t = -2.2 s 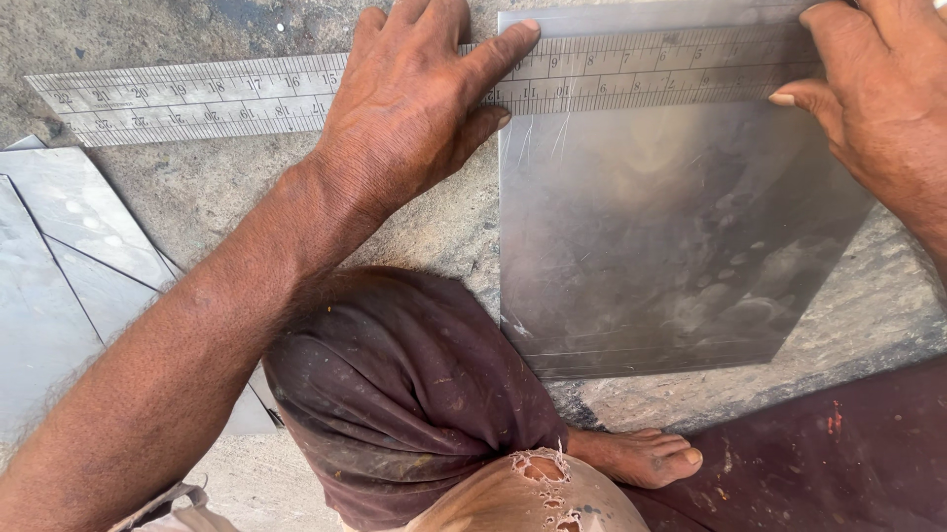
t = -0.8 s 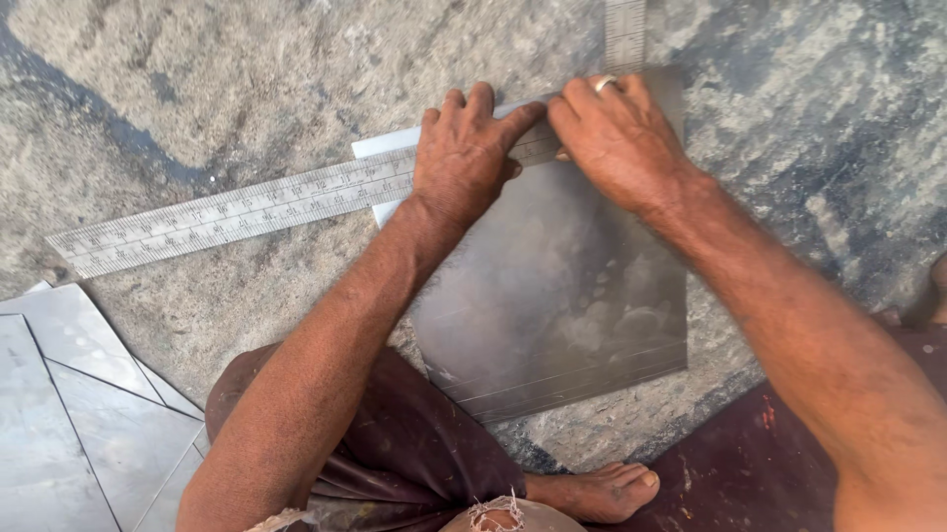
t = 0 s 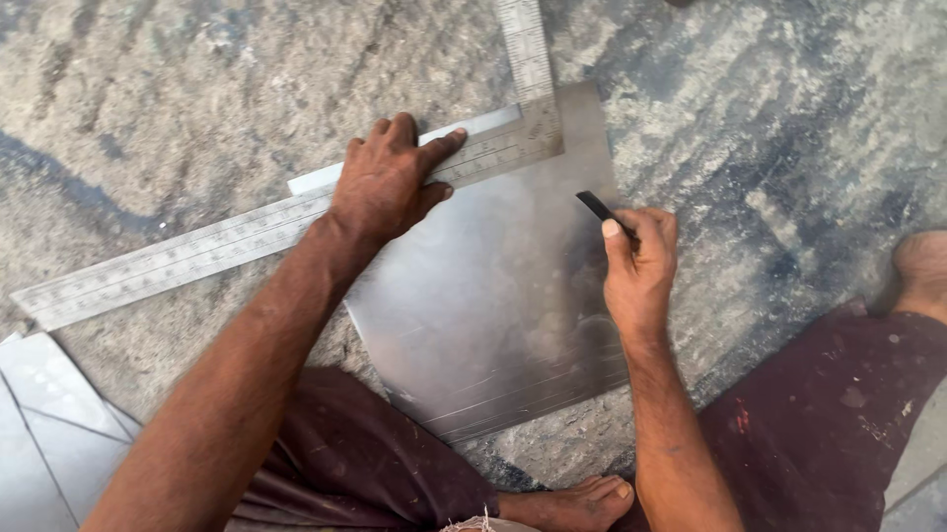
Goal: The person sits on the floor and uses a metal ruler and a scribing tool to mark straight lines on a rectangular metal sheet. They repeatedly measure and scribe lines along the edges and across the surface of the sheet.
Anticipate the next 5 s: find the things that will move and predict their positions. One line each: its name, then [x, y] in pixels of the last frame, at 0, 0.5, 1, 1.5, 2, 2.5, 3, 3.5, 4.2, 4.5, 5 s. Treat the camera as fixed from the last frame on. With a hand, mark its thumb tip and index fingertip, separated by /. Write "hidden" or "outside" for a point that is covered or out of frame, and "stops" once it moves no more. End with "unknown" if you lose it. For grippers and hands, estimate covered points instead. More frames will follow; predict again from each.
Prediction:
L-shaped steel ruler: [296, 222] [273, 225] [271, 222] [278, 223] [298, 208] [306, 200] stops
black scribing tool: [604, 213] [577, 188] [570, 211] [576, 241] [579, 241] [578, 241] [606, 194] [602, 184] [585, 178] [592, 232] [592, 233]
left hand: [447, 194]/[459, 140] [440, 196]/[451, 141] [437, 195]/[451, 142] [439, 199]/[451, 142] [458, 189]/[466, 131] [463, 188]/[471, 132] [464, 187]/[471, 129] [463, 188]/[470, 132] [461, 187]/[467, 130] [463, 186]/[468, 131] [473, 179]/[478, 124]
right hand: [608, 223]/[611, 217] [575, 216]/[591, 170] [573, 229]/[584, 183] [580, 272]/[591, 227] [577, 276]/[594, 227] [577, 277]/[593, 228] [603, 228]/[622, 181] [599, 215]/[618, 163] [595, 212]/[603, 163] [599, 264]/[609, 216] [597, 267]/[609, 217]

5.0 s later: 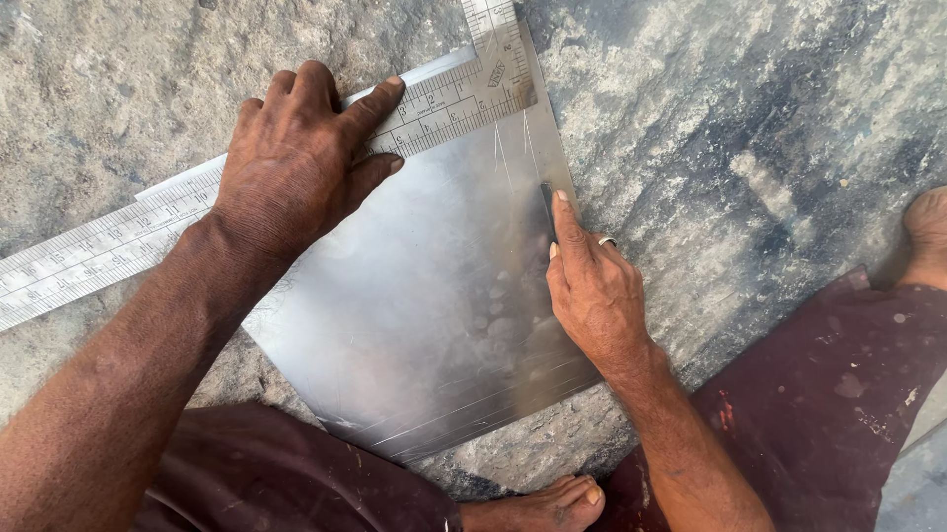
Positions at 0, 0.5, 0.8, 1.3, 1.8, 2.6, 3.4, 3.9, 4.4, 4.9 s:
L-shaped steel ruler: [172, 216] [175, 210] [176, 206] [176, 208] [173, 211] [109, 298] outside outside outside outside
rectangular metal sheet: [407, 248] [407, 248] [407, 248] [407, 248] [407, 248] [415, 258] [383, 109] [408, 161] [373, 215] [307, 260]
black scribing tool: [549, 214] [548, 215] [549, 214] [570, 144] [560, 173] [430, 342] [373, 166] [403, 139] [416, 144] [418, 216]
left hand: [393, 164]/[390, 93] [394, 167]/[392, 91] [392, 167]/[393, 90] [392, 167]/[393, 89] [390, 166]/[394, 86] [359, 211]/[350, 130] [206, 344]/[187, 276] [206, 340]/[196, 279] stops
right hand: [557, 253]/[567, 196] [556, 255]/[567, 197] [557, 253]/[568, 196] [570, 184]/[587, 118] [569, 191]/[573, 130] [445, 342]/[450, 332] [400, 170]/[400, 162] [428, 145]/[429, 134] [433, 158]/[430, 138] [428, 168]/[417, 143]

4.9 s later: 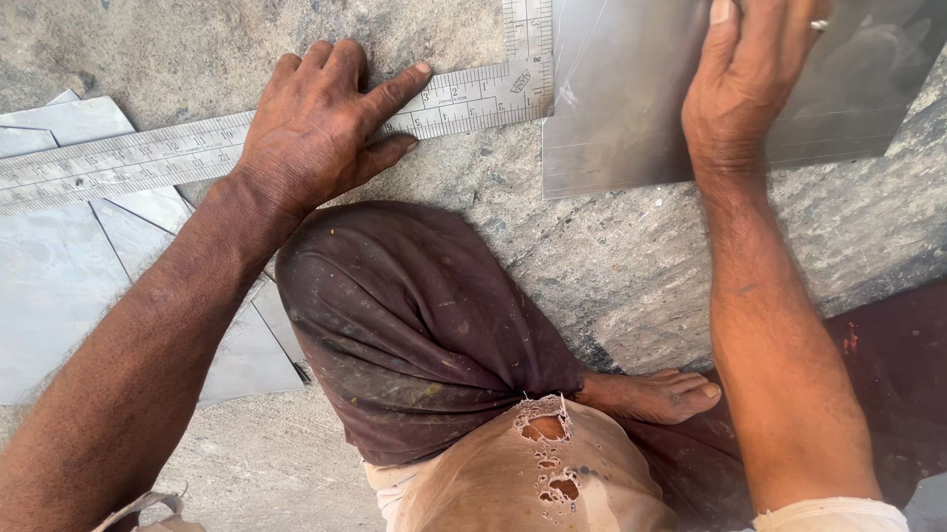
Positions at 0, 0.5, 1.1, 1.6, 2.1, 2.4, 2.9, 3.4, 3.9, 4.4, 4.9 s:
L-shaped steel ruler: [207, 148] [209, 146] [212, 147] [213, 147] [215, 146] [219, 140] [227, 136] stops
black scribing tool: [671, 69] [639, 145] [599, 142] [557, 141] [559, 178] [587, 200] [587, 200] [588, 200] [590, 134] [563, 169] [582, 205]
left hand: [409, 146]/[426, 72] [409, 147]/[425, 70] [409, 149]/[426, 71] [410, 150]/[425, 72] [411, 150]/[426, 70] [417, 141]/[436, 66] [423, 135]/[443, 62] [424, 135]/[432, 65] [422, 138]/[434, 63] [423, 137]/[438, 60] [427, 140]/[442, 62]
right hand: [732, 8]/outside [636, 178]/[642, 171] [595, 177]/[619, 127] [561, 179]/[575, 131] [569, 207]/[577, 161] [587, 235]/[602, 185] [588, 236]/[603, 186] [588, 234]/[605, 185] [588, 174]/[609, 121] [579, 195]/[589, 147] [592, 235]/[600, 187]

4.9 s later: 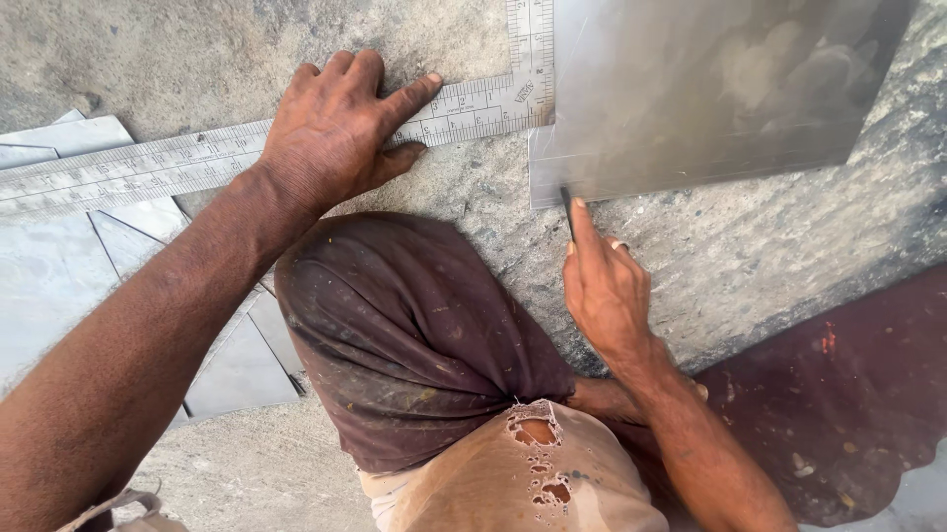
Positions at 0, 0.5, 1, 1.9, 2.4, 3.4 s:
L-shaped steel ruler: [229, 154] [252, 143] [256, 146] [255, 146] [256, 145] [538, 78]
black scribing tool: [568, 214] [585, 208] [586, 208] [602, 149] [597, 150] [852, 190]
left hand: [419, 154]/[433, 81] [442, 138]/[460, 68] [443, 143]/[458, 74] [441, 139]/[454, 72] [441, 142]/[457, 72] [715, 65]/[771, 14]
right hand: [579, 243]/[585, 197] [586, 242]/[601, 197] [587, 242]/[602, 197] [601, 185]/[619, 139] [596, 188]/[609, 142] [815, 207]/[813, 201]

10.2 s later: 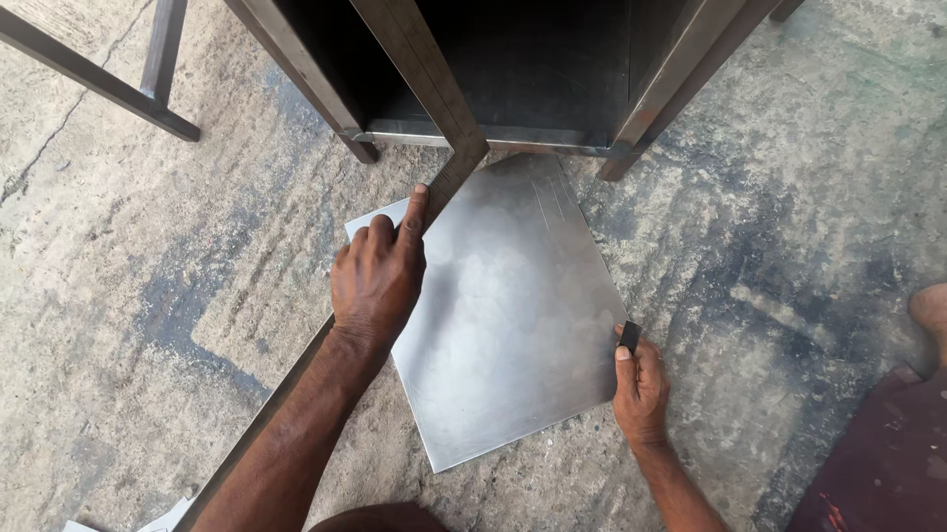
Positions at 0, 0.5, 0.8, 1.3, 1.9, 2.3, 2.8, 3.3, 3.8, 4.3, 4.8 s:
L-shaped steel ruler: [441, 189] [447, 161] [450, 162] [451, 168] [371, 386] [392, 393] [577, 324] [582, 326] [372, 410] [402, 393] [402, 395]
rectangular metal sheet: [496, 303] [495, 308] [494, 309] [494, 308] [506, 293] [535, 329] [565, 377] [564, 379] [574, 379] stops
black scribing tool: [629, 338] [627, 342] [627, 343] [627, 343] [660, 336] [640, 334] [636, 334] [634, 337] [634, 335] [643, 330] [641, 333]
left hand: [405, 240]/[415, 186] [405, 226]/[425, 172] [408, 228]/[427, 174] [413, 227]/[431, 173] [496, 383]/[532, 343] [523, 352]/[545, 311] [557, 360]/[580, 327] [570, 366]/[590, 335] [558, 364]/[577, 333] [556, 354]/[572, 326] [558, 355]/[572, 330]
right hand: [623, 351]/[618, 339] [620, 354]/[619, 339] [621, 355]/[618, 345] [619, 354]/[616, 346] [646, 349]/[646, 338] [627, 353]/[625, 338] [630, 353]/[627, 330] [631, 353]/[623, 332] [629, 351]/[626, 332] [636, 349]/[636, 337] [635, 349]/[632, 330]

